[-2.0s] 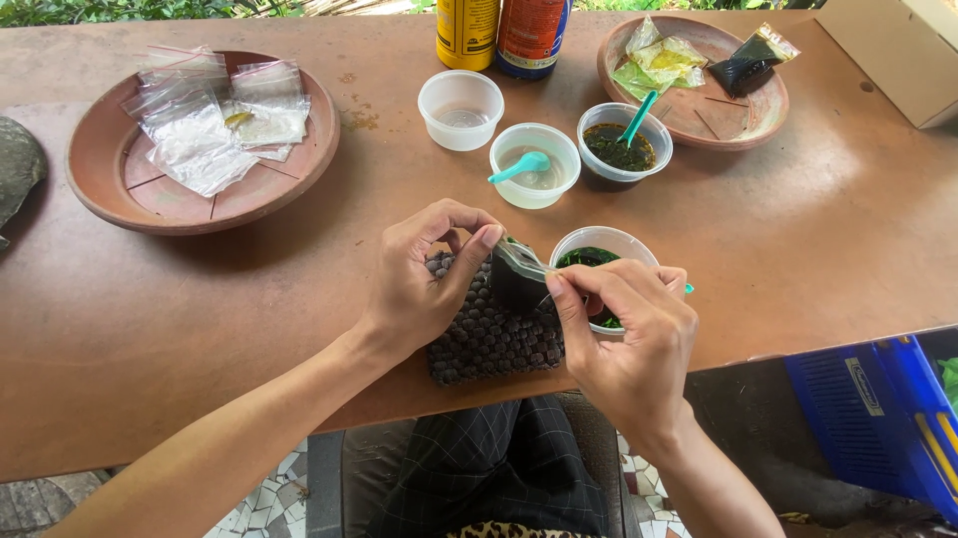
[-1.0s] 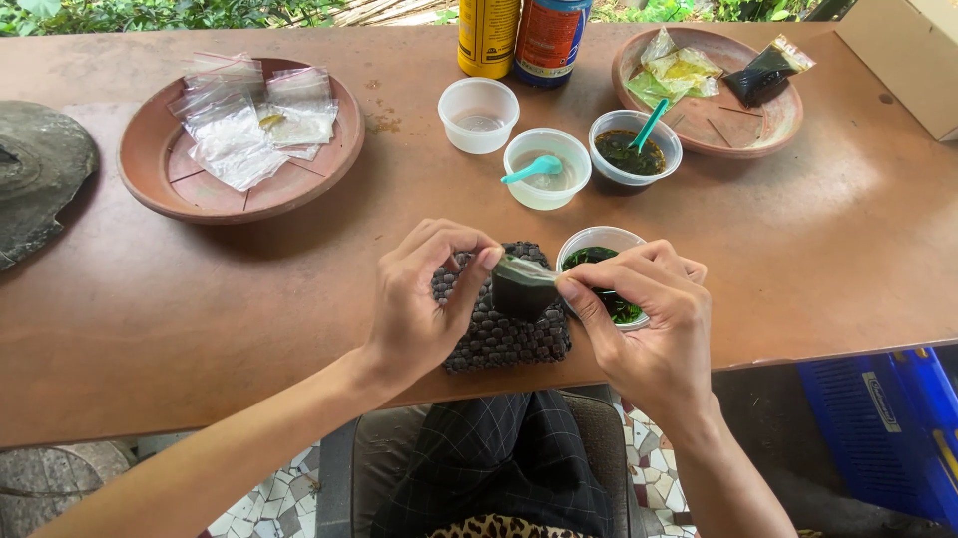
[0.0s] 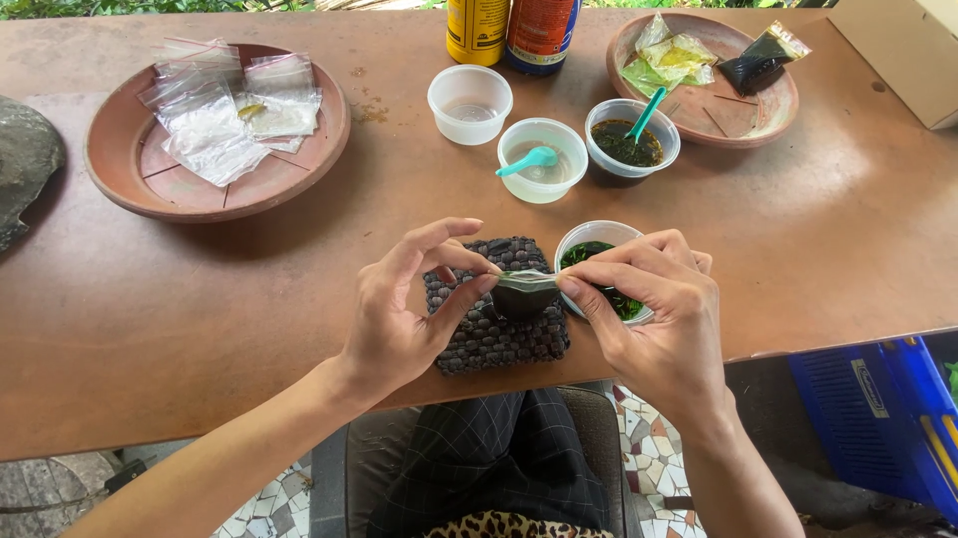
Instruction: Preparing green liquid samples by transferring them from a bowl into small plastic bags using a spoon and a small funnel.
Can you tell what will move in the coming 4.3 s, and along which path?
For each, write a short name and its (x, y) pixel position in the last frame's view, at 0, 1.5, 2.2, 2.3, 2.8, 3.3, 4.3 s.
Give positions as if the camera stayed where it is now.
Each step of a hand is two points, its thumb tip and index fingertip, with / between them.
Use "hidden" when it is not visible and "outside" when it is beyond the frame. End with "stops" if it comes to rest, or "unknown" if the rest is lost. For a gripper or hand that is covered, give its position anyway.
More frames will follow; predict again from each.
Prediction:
left hand: (491, 280)/(474, 232) (488, 279)/(466, 220) (495, 288)/(465, 215) (494, 286)/(467, 215) (495, 286)/(468, 212) (499, 290)/(465, 205) (505, 288)/(466, 198)
right hand: (561, 281)/(561, 282) (547, 286)/(547, 275) (544, 283)/(541, 279) (544, 283)/(540, 279) (542, 284)/(537, 281) stops

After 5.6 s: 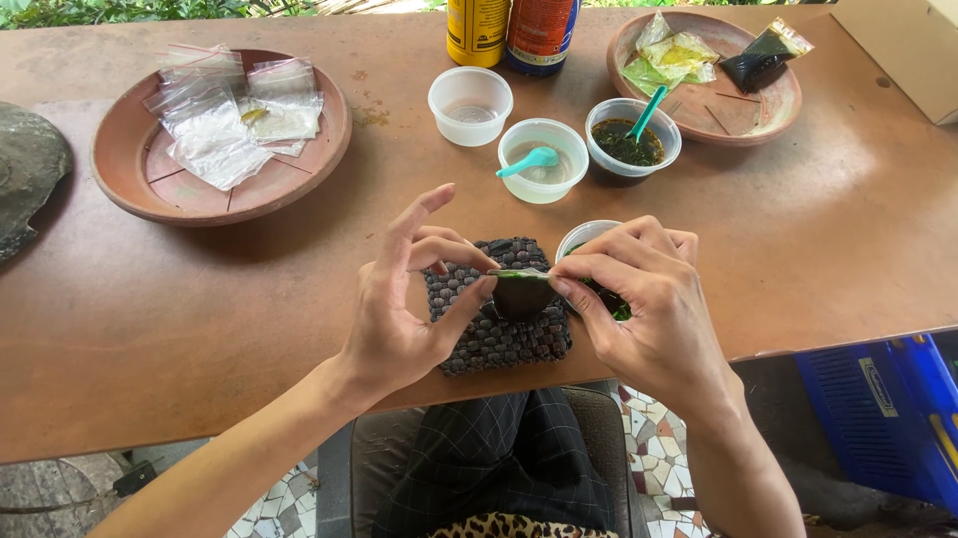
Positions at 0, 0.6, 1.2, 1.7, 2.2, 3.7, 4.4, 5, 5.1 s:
small zip bag of green liquid: (521, 294) (523, 294) (524, 295) (520, 296) (514, 299) hidden (768, 74) (786, 89) (789, 89)
left hand: (495, 284)/(450, 198) (491, 282)/(462, 219) (490, 282)/(456, 219) (489, 280)/(453, 204) (418, 248)/(427, 175) (476, 386)/(463, 323) (478, 386)/(459, 363) (476, 385)/(455, 368) (476, 385)/(453, 368)

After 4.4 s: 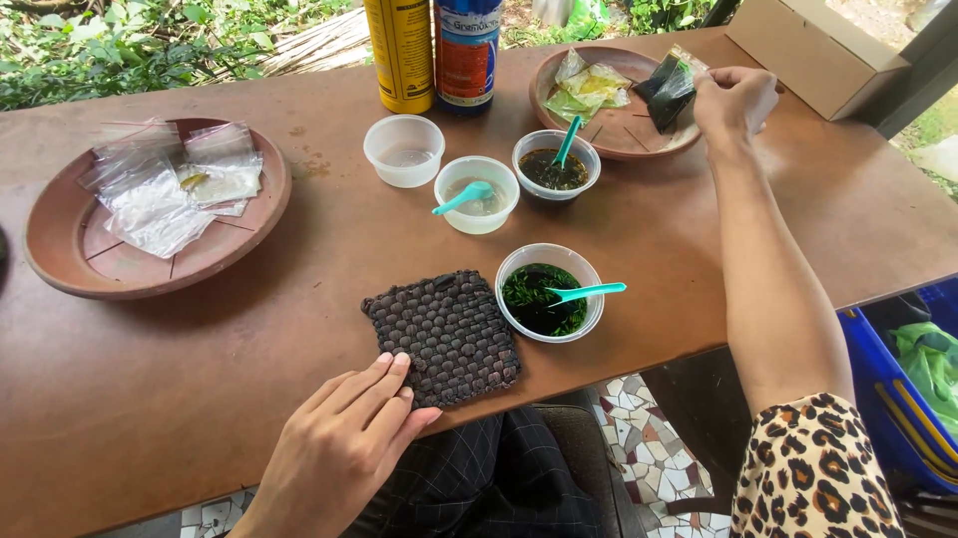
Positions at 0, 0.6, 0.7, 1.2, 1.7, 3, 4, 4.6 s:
small zip bag of green liquid: (672, 93) (690, 105) stops
left hand: (434, 414)/(413, 394) (432, 413)/(409, 400) (432, 413)/(408, 400) (436, 412)/(413, 397) (436, 416)/(444, 382) (184, 193)/(184, 161) (221, 72)/outside (357, 158)/(313, 58)
right hand: (699, 77)/(697, 81) (725, 82)/(732, 113) (734, 74)/(739, 116) (801, 70)/(750, 99) (799, 66)/(750, 95) (793, 57)/(762, 89) (781, 53)/(750, 84) (816, 4)/(810, 51)

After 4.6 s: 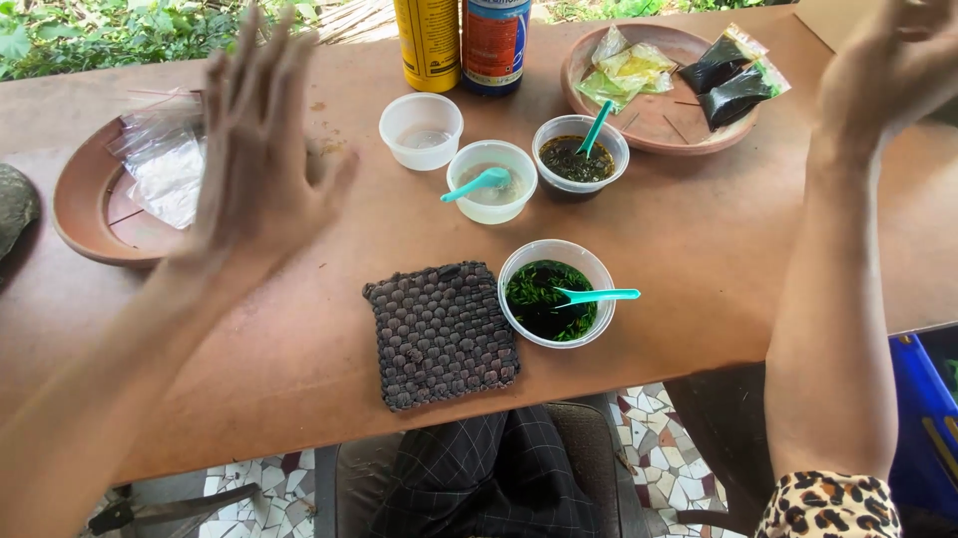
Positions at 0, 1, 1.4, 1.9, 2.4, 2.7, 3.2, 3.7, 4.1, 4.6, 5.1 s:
plastic cup of green liquid: (555, 294) (556, 297) (564, 295) (582, 241) (596, 182) (603, 167) (554, 173) stops
plastic cup of brown liquid: (579, 157) (586, 166) (634, 208) (691, 253) (695, 288) (653, 302) (581, 302) (546, 301) stops
empty clear zip bag: (169, 187) (169, 187) (169, 187) (169, 187) (169, 187) (169, 187) (169, 187) (169, 187) (169, 187) (173, 185) (214, 98)
left hand: (359, 142)/(312, 33) (553, 362)/(576, 178) (573, 360)/(589, 167) (595, 293)/(604, 107) (604, 226)/(607, 60) (619, 207)/(612, 40) (579, 167)/(555, 20) (331, 335)/(334, 288) (126, 183)/(121, 138) (151, 184)/(149, 148) (232, 140)/(210, 127)
right hand: outside/(891, 37) (584, 210)/(568, 94) (629, 256)/(607, 126) (677, 308)/(674, 156) (679, 350)/(677, 187) (633, 367)/(642, 190) (558, 365)/(558, 186) (564, 370)/(559, 192) (655, 67)/(695, 14) (683, 70)/(701, 43) (641, 74)/(649, 59)

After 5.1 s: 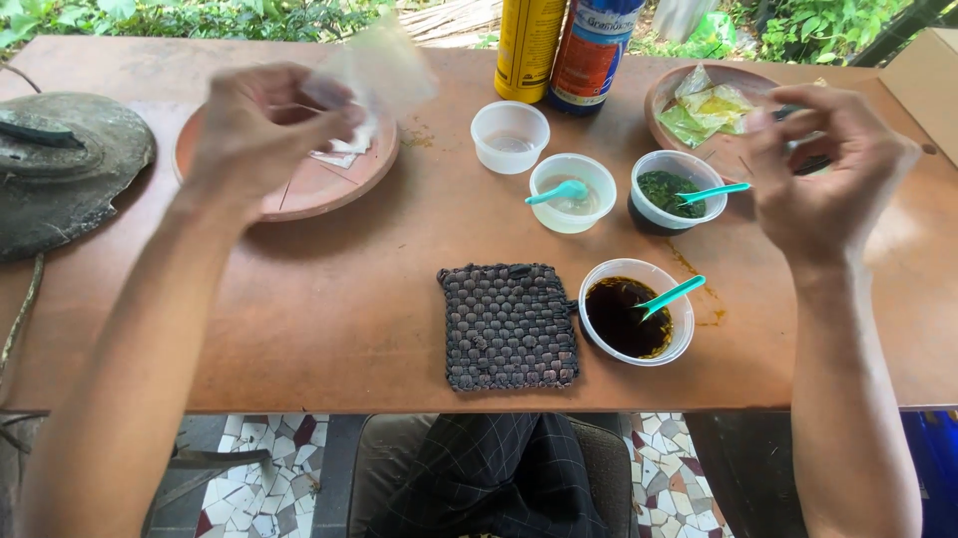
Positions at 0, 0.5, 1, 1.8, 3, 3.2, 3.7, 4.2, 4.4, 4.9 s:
empty clear zip bag: (374, 78) (579, 143) (577, 166) (543, 189) (552, 181) (530, 191) (531, 194) (532, 218) (538, 233) (538, 233)
left hand: (366, 118)/(350, 103) (543, 193)/(546, 182) (527, 189)/(536, 180) (525, 205)/(531, 218) (554, 233)/(549, 210) (538, 214)/(539, 198) (537, 219)/(537, 209) (547, 235)/(536, 244) (542, 246)/(531, 257) (540, 256)/(524, 267)
right hand: (755, 112)/(763, 99) (602, 158)/(605, 160) (562, 222)/(568, 221) (566, 209)/(578, 174) (580, 184)/(584, 179) (558, 209)/(560, 205) (548, 235)/(557, 214) (554, 235)/(553, 231) (553, 234)/(559, 237) (565, 227)/(570, 229)

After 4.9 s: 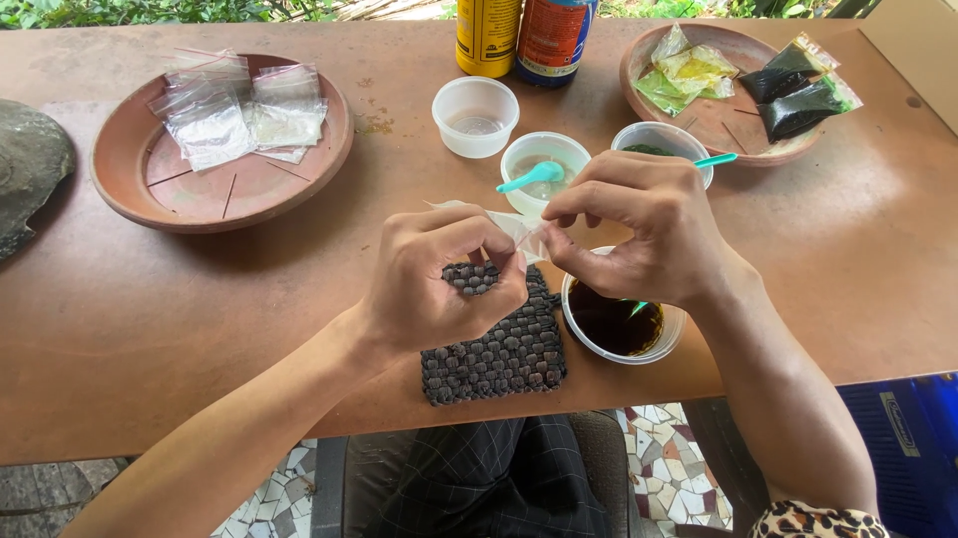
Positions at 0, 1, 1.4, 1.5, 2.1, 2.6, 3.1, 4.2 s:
empty clear zip bag: (512, 230) (518, 232) (518, 227) (517, 226) (514, 217) (528, 165) (525, 174) (516, 189)
left hand: (516, 257)/(499, 271) (511, 262)/(495, 274) (506, 258)/(490, 274) (506, 259)/(489, 273) (515, 252)/(494, 269) (484, 189)/(423, 101) (481, 175)/(430, 111) (465, 153)/(404, 79)
right hand: (542, 221)/(548, 223) (548, 211)/(547, 213) (552, 205)/(554, 211) (553, 203)/(555, 211) (552, 201)/(559, 209) (578, 173)/(588, 191) (573, 183)/(596, 200) (566, 197)/(584, 216)

